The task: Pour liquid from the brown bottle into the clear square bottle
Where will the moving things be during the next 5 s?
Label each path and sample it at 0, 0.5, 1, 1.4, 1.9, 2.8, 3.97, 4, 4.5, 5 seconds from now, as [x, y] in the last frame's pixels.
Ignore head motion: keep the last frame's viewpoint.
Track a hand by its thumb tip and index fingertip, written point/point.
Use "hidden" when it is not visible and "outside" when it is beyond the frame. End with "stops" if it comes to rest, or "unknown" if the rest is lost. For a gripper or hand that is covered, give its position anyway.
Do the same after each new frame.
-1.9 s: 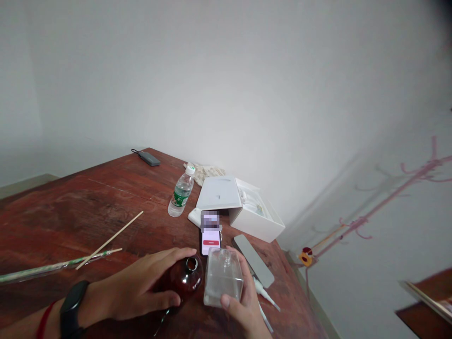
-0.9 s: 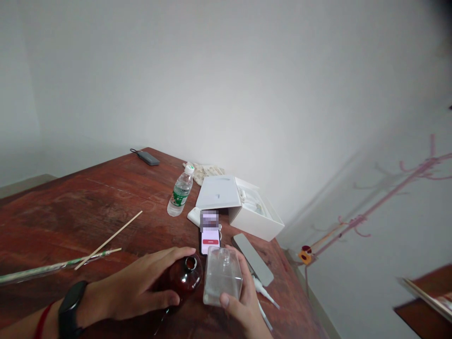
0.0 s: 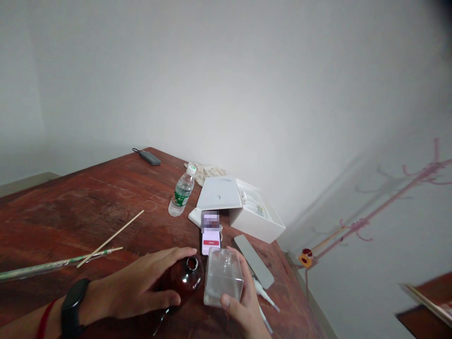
left hand: [181, 310]/[196, 255] [181, 310]/[196, 253] [183, 308]/[196, 254] [183, 308]/[196, 254] [183, 307]/[196, 253] [182, 306]/[195, 253] [182, 327]/[196, 249] stops
right hand: [225, 303]/[226, 251] [224, 303]/[226, 251] [225, 301]/[227, 251] [226, 300]/[228, 251] [229, 298]/[230, 249] [230, 296]/[233, 248] [230, 294]/[228, 247] stops

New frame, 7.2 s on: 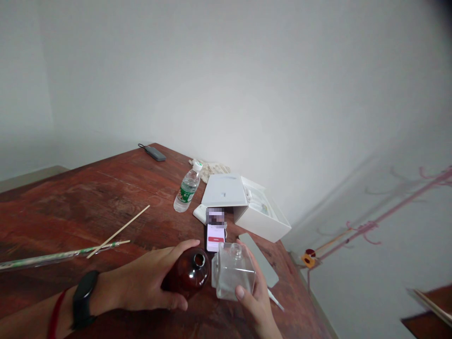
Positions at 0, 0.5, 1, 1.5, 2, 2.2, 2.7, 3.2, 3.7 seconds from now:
round brown bottle: [190, 272] [190, 272] [190, 271] [190, 272] [185, 272] [186, 271] [174, 284] [179, 275] [191, 271]
clear square bottle: [236, 271] [236, 272] [236, 271] [238, 272] [239, 270] [250, 268] [246, 267] [250, 262] [244, 262]
left hand: [191, 319]/[202, 244] [191, 318]/[202, 244] [190, 320]/[202, 243] [190, 323]/[202, 247] [186, 309]/[196, 251] [185, 316]/[193, 249] [165, 292]/[179, 254] [158, 334]/[184, 242] [190, 318]/[200, 258]
right hand: [238, 290]/[234, 245] [238, 290]/[235, 246] [237, 290]/[236, 245] [243, 293]/[242, 247] [250, 285]/[242, 247] [264, 271]/[250, 244] [263, 272]/[249, 244] [262, 265]/[252, 243] [258, 271]/[250, 243]

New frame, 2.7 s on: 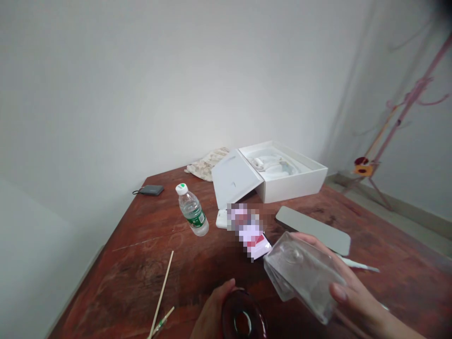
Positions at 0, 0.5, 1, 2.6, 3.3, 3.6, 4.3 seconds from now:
round brown bottle: [242, 317] [240, 308] [245, 318] [249, 338] outside stops
clear square bottle: [304, 275] [305, 270] [297, 277] hidden [302, 304] [302, 306] [303, 309]
left hand: [239, 332]/[229, 280] outside/[225, 268] outside/[248, 287] outside/[242, 276] outside/[250, 285] outside/[250, 284] outside/[256, 298]
right hand: [329, 283]/[290, 235] [322, 275]/[292, 236] [322, 292]/[290, 239] unknown

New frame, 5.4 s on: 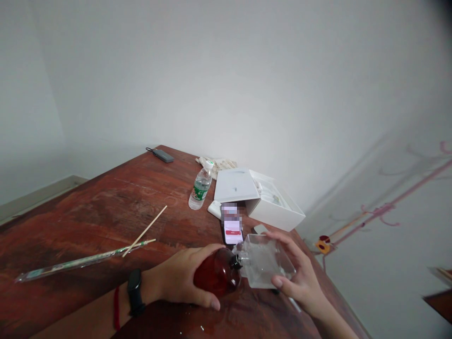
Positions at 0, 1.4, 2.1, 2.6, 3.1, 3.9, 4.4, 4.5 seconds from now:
right hand: [271, 275]/[265, 235] [268, 276]/[261, 232] [268, 276]/[259, 231] [268, 279]/[259, 231] [268, 280]/[258, 231] [268, 284]/[259, 231] [268, 290]/[255, 233] [267, 290]/[254, 232]

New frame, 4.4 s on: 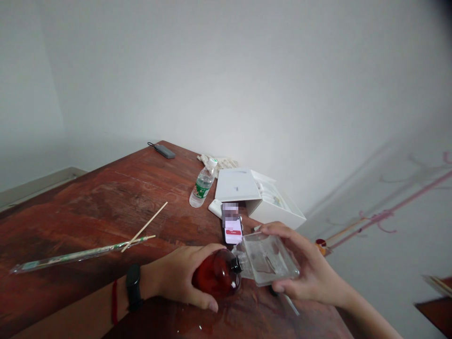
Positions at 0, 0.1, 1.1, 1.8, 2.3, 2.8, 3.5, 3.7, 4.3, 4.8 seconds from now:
round brown bottle: [217, 274] [217, 274] [214, 274] [213, 274] [212, 274] [212, 274] [212, 273] [211, 273] [203, 250] [184, 213]
clear square bottle: [268, 259] [268, 259] [260, 260] [258, 262] [256, 261] [255, 261] [255, 255] [257, 265] [244, 254] [198, 272]
left hand: [218, 320]/[226, 253] [218, 321]/[226, 253] [217, 324]/[225, 255] [215, 328]/[224, 257] [215, 324]/[223, 258] [216, 323]/[223, 260] [212, 329]/[225, 257] [215, 326]/[222, 263] [205, 285]/[211, 235] [192, 223]/[183, 202]
right hand: [273, 293]/[260, 235] [271, 293]/[259, 234] [262, 301]/[246, 233] [261, 302]/[242, 233] [260, 305]/[239, 239] [258, 305]/[234, 237] [264, 296]/[247, 231] [265, 301]/[257, 229] [240, 271]/[245, 236] [191, 311]/[199, 251]

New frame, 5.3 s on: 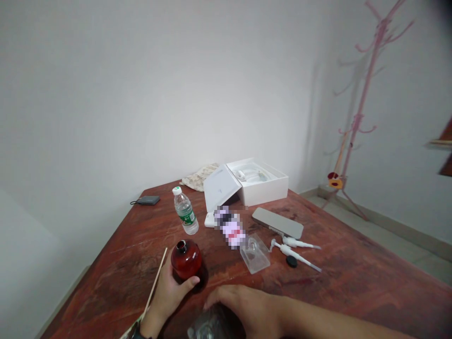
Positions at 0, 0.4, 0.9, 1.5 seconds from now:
left hand: [196, 276]/[184, 245] [199, 285]/[188, 247] [203, 284]/[191, 246] [204, 277]/[194, 249]
right hand: outside/[202, 314] outside/[203, 313] outside/[207, 309] [215, 322]/[244, 323]

